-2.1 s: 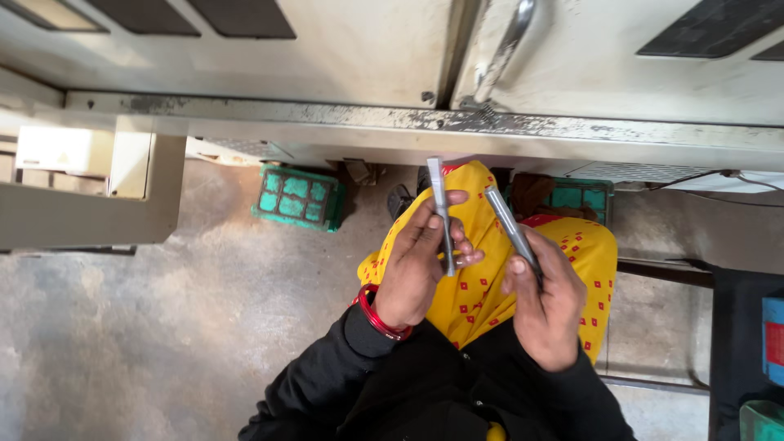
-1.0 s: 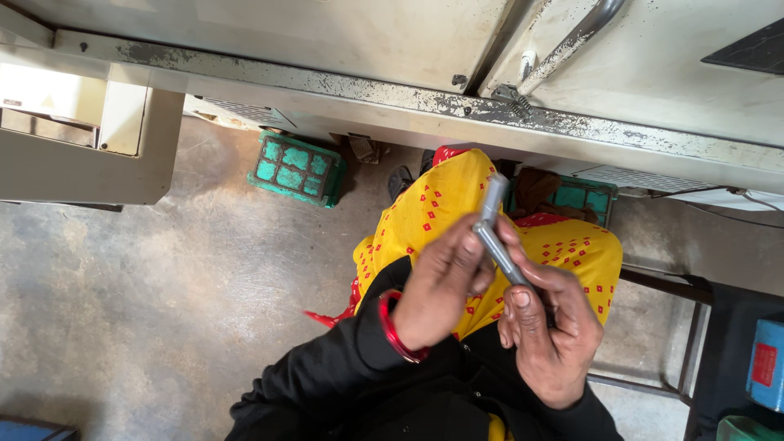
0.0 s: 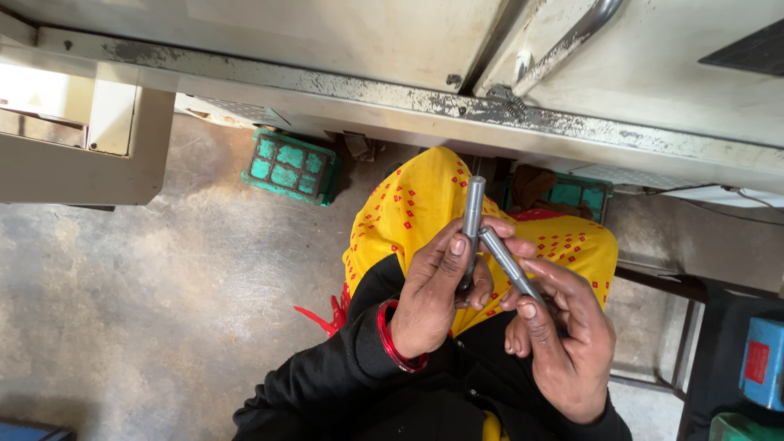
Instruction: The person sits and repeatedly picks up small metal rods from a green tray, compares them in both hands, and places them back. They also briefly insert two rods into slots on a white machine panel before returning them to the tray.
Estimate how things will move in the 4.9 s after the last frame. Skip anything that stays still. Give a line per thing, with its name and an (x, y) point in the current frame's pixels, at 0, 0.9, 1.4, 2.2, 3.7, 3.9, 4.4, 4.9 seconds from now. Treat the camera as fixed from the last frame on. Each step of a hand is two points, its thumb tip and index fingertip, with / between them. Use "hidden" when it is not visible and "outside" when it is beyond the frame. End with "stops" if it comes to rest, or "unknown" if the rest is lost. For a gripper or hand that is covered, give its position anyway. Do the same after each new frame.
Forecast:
small steel rod: (469, 233) (482, 236) (481, 234) (477, 233) (500, 233) (496, 230) (466, 236) (458, 237)
small steel rod: (514, 273) (525, 255) (522, 273) (515, 257) (559, 223) (584, 237) (550, 231) (522, 240)
left hand: (459, 237)/(505, 232) (471, 240)/(513, 216) (466, 235)/(514, 229) (475, 242)/(510, 225) (492, 255)/(517, 217) (484, 248)/(516, 215) (449, 231)/(493, 253) (445, 232)/(488, 242)
right hand: (529, 303)/(532, 265) (543, 283)/(540, 255) (541, 301)/(539, 269) (523, 279)/(529, 260) (578, 251)/(573, 225) (602, 254)/(578, 222) (564, 255)/(519, 214) (533, 255)/(505, 212)

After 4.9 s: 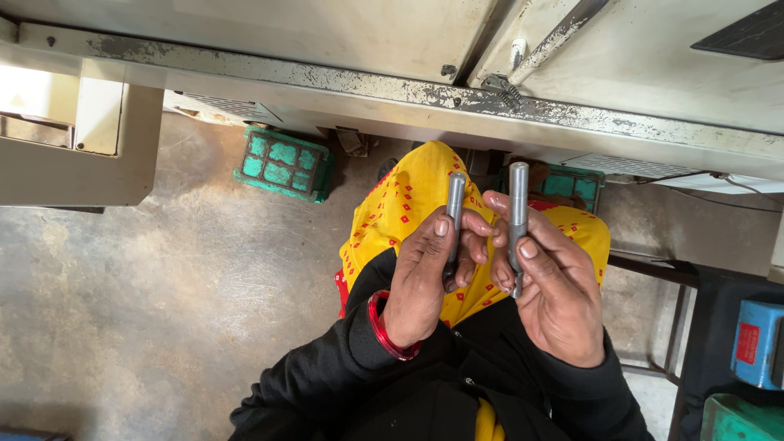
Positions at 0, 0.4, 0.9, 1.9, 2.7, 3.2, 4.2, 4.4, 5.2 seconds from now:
small steel rod: (452, 225) (455, 226) (484, 224) (449, 221) (468, 217) (485, 234) (475, 226) (473, 226) (467, 230)
small steel rod: (517, 228) (505, 226) (527, 226) (514, 247) (505, 263) (513, 256) (512, 269) stops
left hand: (440, 220)/(483, 230) (447, 222)/(485, 218) (485, 252)/(489, 201) (441, 226)/(469, 211) (450, 219)/(496, 206) (464, 245)/(495, 192) (453, 229)/(507, 234) (453, 229)/(504, 236) (451, 236)/(501, 240)
right hand: (528, 243)/(500, 200) (503, 246)/(492, 197) (515, 247)/(517, 209) (526, 263)/(538, 251) (511, 282)/(512, 242) (519, 274)/(519, 236) (520, 292)/(523, 254) (521, 293)/(524, 255) (520, 290)/(514, 258)

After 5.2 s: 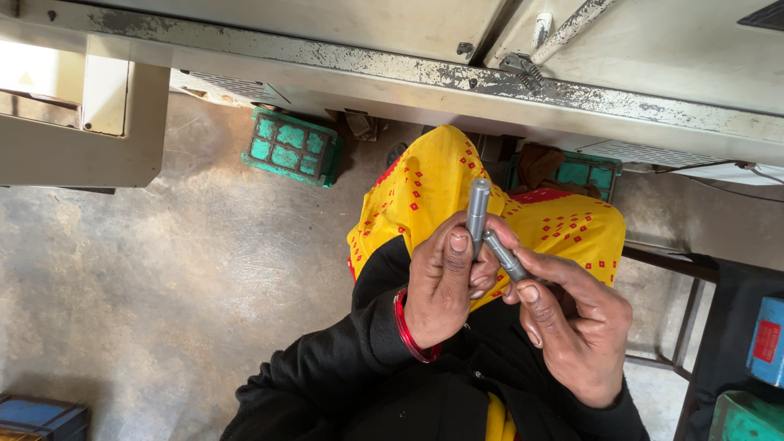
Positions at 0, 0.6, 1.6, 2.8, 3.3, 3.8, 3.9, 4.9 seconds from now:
small steel rod: (475, 227) (487, 232) (524, 253) (465, 240) (468, 232) (475, 225) (479, 225) (567, 239)
small steel rod: (514, 267) (524, 247) (585, 234) (528, 257) (455, 249) (461, 240) (466, 240) (462, 229)
left hand: (458, 233)/(510, 238) (469, 232)/(527, 223) (504, 254)/(530, 243) (447, 209)/(501, 229) (446, 205)/(494, 201) (455, 215)/(491, 185) (454, 218)/(492, 187) (443, 199)/(486, 178)
right hand: (528, 289)/(523, 255) (543, 270)/(536, 233) (555, 247)/(542, 235) (509, 265)/(502, 255) (494, 261)/(487, 252) (462, 261)/(476, 231) (464, 261)/(478, 233) (557, 246)/(567, 228)

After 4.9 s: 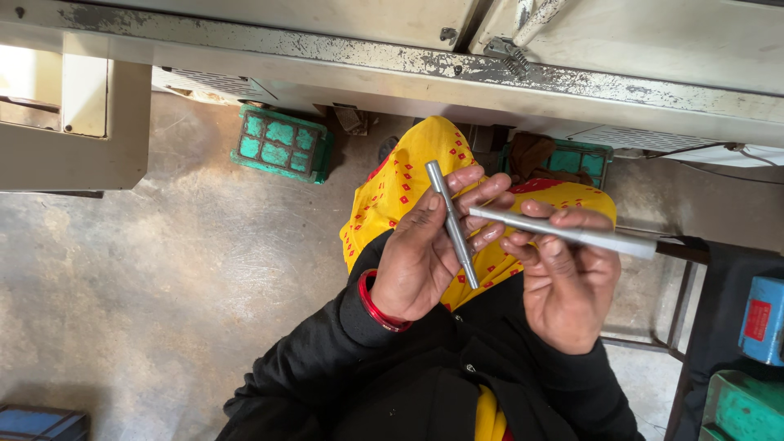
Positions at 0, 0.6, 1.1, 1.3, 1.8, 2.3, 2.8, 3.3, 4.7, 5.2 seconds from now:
small steel rod: (557, 230) (508, 249) (505, 269) (505, 268) (502, 273) (508, 266) (511, 270) (508, 272) (503, 276) (505, 286)
small steel rod: (452, 224) (454, 228) (450, 238) (453, 240) (455, 241) (462, 248) (459, 249) (459, 246) (452, 251) (451, 255)
left hand: (432, 195)/(475, 172) (465, 214)/(496, 195) (426, 190)/(506, 190) (430, 193)/(507, 202) (431, 205)/(502, 248) (435, 213)/(522, 220) (431, 205)/(517, 228) (430, 207)/(506, 249) (419, 209)/(504, 256) (416, 222)/(503, 264)
right hand: (548, 238)/(557, 219) (515, 270)/(517, 236) (512, 289)/(511, 251) (511, 289)/(510, 251) (516, 298)/(519, 270) (517, 287)/(517, 257) (531, 295)/(525, 261) (522, 296)/(520, 265) (516, 301)/(516, 267) (516, 301)/(515, 284)

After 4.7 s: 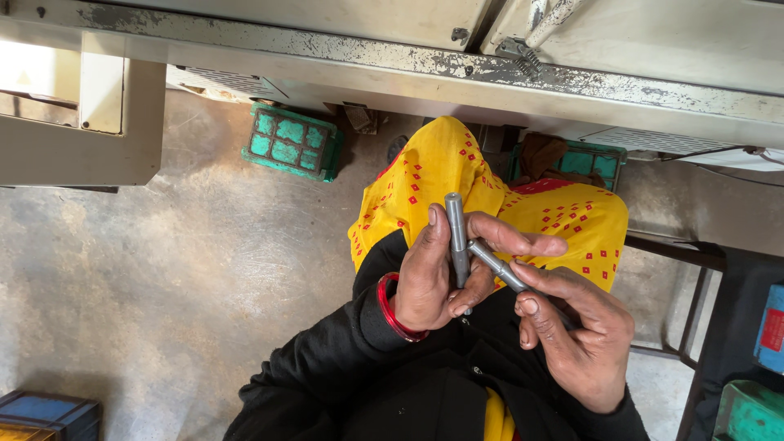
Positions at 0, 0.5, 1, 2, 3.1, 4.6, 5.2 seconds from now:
small steel rod: (511, 277) (513, 287) (508, 277) hidden outside outside outside
small steel rod: (459, 251) (458, 255) (463, 258) (489, 241) (497, 239) (490, 239) (489, 241)
left hand: (425, 208)/(512, 256) (423, 221)/(511, 264) (430, 216)/(532, 233) (496, 208)/(514, 191) (502, 206)/(523, 204) (497, 207)/(516, 206) (497, 210)/(515, 208)
right hand: (523, 302)/(523, 268) (523, 302)/(523, 285) (526, 297)/(524, 267) outside outside outside outside

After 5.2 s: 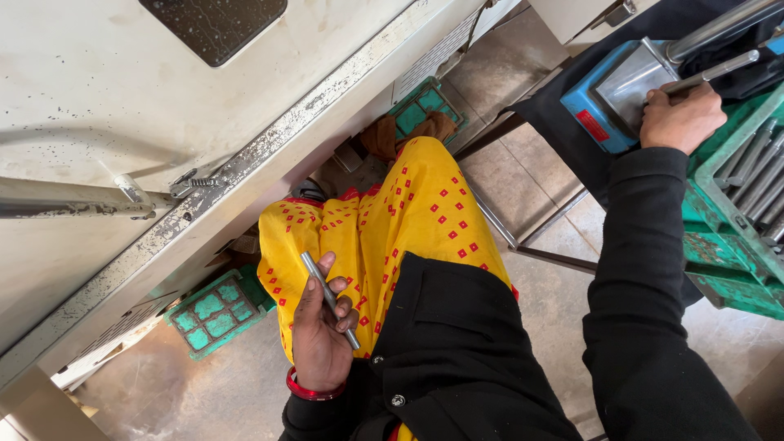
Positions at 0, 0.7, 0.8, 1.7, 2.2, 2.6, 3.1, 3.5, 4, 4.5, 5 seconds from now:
small steel rod: (701, 78) (705, 73) (702, 74) (382, 252) (366, 279) (352, 281) (350, 285) stops
small steel rod: (330, 301) (336, 300) (335, 300) (357, 272) (486, 201) (584, 147) (672, 103) (668, 104) (680, 94) (693, 82) (698, 75)
left hand: (305, 282)/(326, 259) (312, 282)/(333, 259) (311, 282)/(332, 258) (325, 263)/(352, 241) (351, 262)/(366, 235) (334, 262)/(348, 241) (333, 264)/(345, 246) (334, 266)/(346, 249) (328, 269)/(341, 254) stops
right hand: (658, 95)/(666, 92) (658, 91)/(671, 89) (656, 92)/(669, 89) (393, 282)/(402, 273) (468, 231)/(458, 221) (579, 153)/(565, 163) (645, 111)/(652, 108) (628, 119)/(641, 112) (638, 109)/(651, 103) (649, 97)/(660, 93) (654, 90)/(665, 86)

